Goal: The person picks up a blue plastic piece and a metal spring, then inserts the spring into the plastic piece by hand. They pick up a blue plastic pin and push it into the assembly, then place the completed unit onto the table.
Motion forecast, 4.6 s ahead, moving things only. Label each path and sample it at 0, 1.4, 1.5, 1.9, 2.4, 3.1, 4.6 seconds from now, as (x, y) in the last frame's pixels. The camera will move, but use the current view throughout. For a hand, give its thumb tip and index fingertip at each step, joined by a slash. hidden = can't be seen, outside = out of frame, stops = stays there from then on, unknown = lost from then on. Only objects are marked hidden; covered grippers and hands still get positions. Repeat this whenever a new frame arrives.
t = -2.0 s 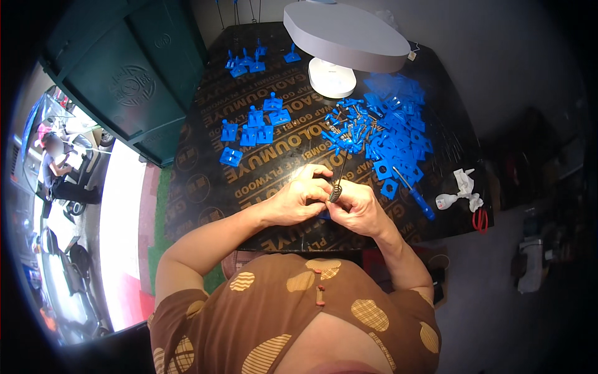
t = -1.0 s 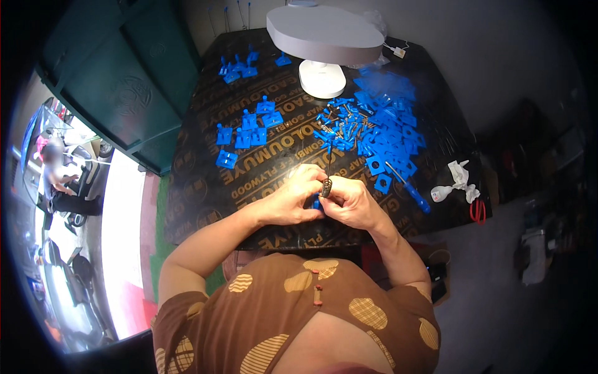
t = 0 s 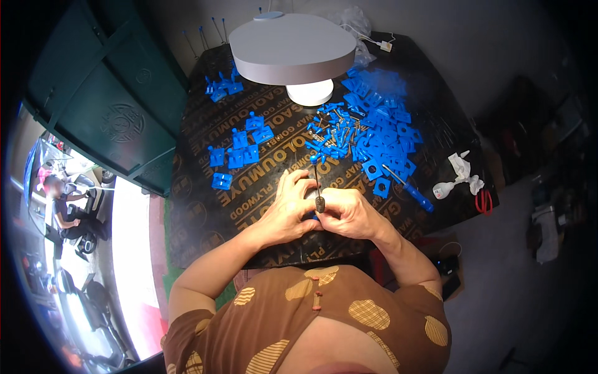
left hand: (312, 225)/(319, 209) (312, 227)/(323, 206) (315, 228)/(321, 209) (317, 228)/(322, 210) (317, 228)/(322, 208) (298, 207)/(319, 195) (285, 185)/(301, 177)

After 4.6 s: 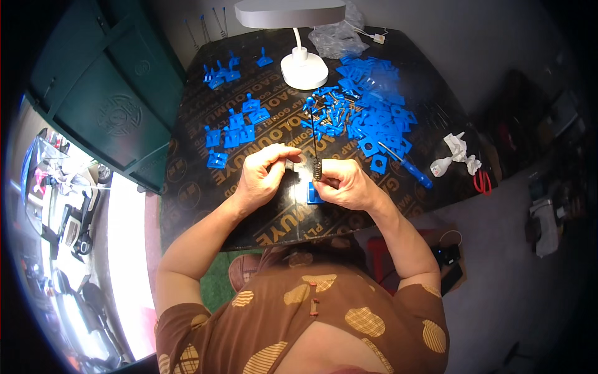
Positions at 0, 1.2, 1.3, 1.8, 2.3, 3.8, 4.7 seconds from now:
left hand: (281, 162)/(297, 152) (284, 163)/(299, 156) (284, 164)/(299, 156) (285, 165)/(298, 158) (286, 166)/(299, 158) (293, 177)/(304, 168) (310, 200)/(316, 167)

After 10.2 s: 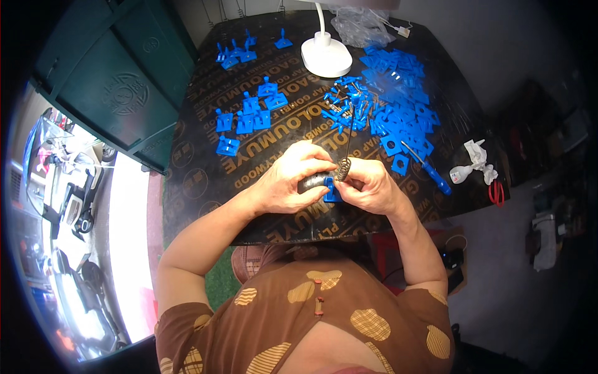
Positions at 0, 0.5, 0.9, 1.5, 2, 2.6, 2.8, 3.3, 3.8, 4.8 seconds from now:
metal spring with blue-tipped rod: (344, 167) (344, 167) (343, 167) (344, 168) (343, 168) (342, 169) (342, 169) (340, 168) (353, 158) (334, 124)
blue plastic square base with stem: (332, 192) (332, 191) (331, 191) (332, 192) (332, 191) (331, 192) (331, 191) (331, 191) (333, 190) (314, 174)
right hand: (338, 185)/(341, 183) (339, 185)/(342, 183) (339, 186)/(342, 183) (339, 186)/(340, 183) (339, 185)/(347, 185) (339, 185)/(344, 183) (339, 185)/(343, 183) (338, 184)/(342, 183) (342, 179)/(341, 176) (327, 139)/(329, 150)

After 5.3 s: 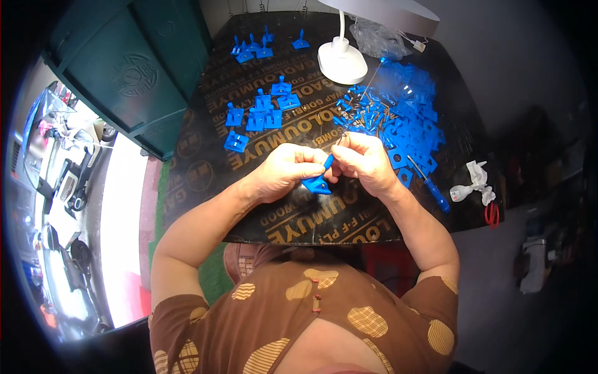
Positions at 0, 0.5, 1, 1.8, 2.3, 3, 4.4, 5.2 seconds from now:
metal spring with blue-tipped rod: (345, 137) (345, 144) (353, 142) (359, 144) (348, 144) (348, 145) (348, 149) (360, 137)
blue plastic square base with stem: (318, 182) (317, 189) (316, 184) (307, 169) (320, 188) (319, 187) (317, 189) (320, 169)
left hand: (324, 167)/(331, 171) (324, 176)/(327, 182) (324, 174)/(323, 175) (321, 170)/(318, 168) (326, 177)/(330, 177) (328, 178)/(329, 179) (325, 179)/(328, 183) (326, 181)/(331, 159)
right hand: (335, 148)/(337, 160) (336, 156)/(337, 167) (337, 156)/(334, 160) (338, 154)/(333, 157) (337, 155)/(337, 165) (336, 155)/(336, 165) (331, 164)/(333, 173) (344, 149)/(348, 159)

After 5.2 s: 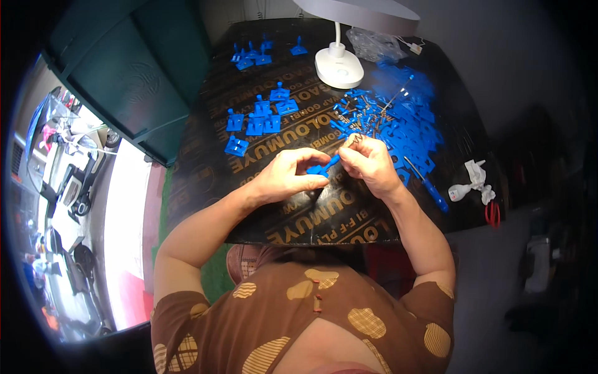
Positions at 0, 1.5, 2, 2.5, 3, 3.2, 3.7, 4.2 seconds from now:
blue plastic square base with stem: (319, 171) (325, 174) (324, 174) (325, 174) (325, 172) (326, 172) (324, 182) (321, 186)
left hand: (324, 182)/(330, 162) (326, 182)/(333, 170) (326, 183)/(333, 171) (325, 182)/(333, 171) (327, 184)/(334, 166) (327, 185)/(335, 163) (324, 176)/(326, 168) (325, 180)/(326, 178)

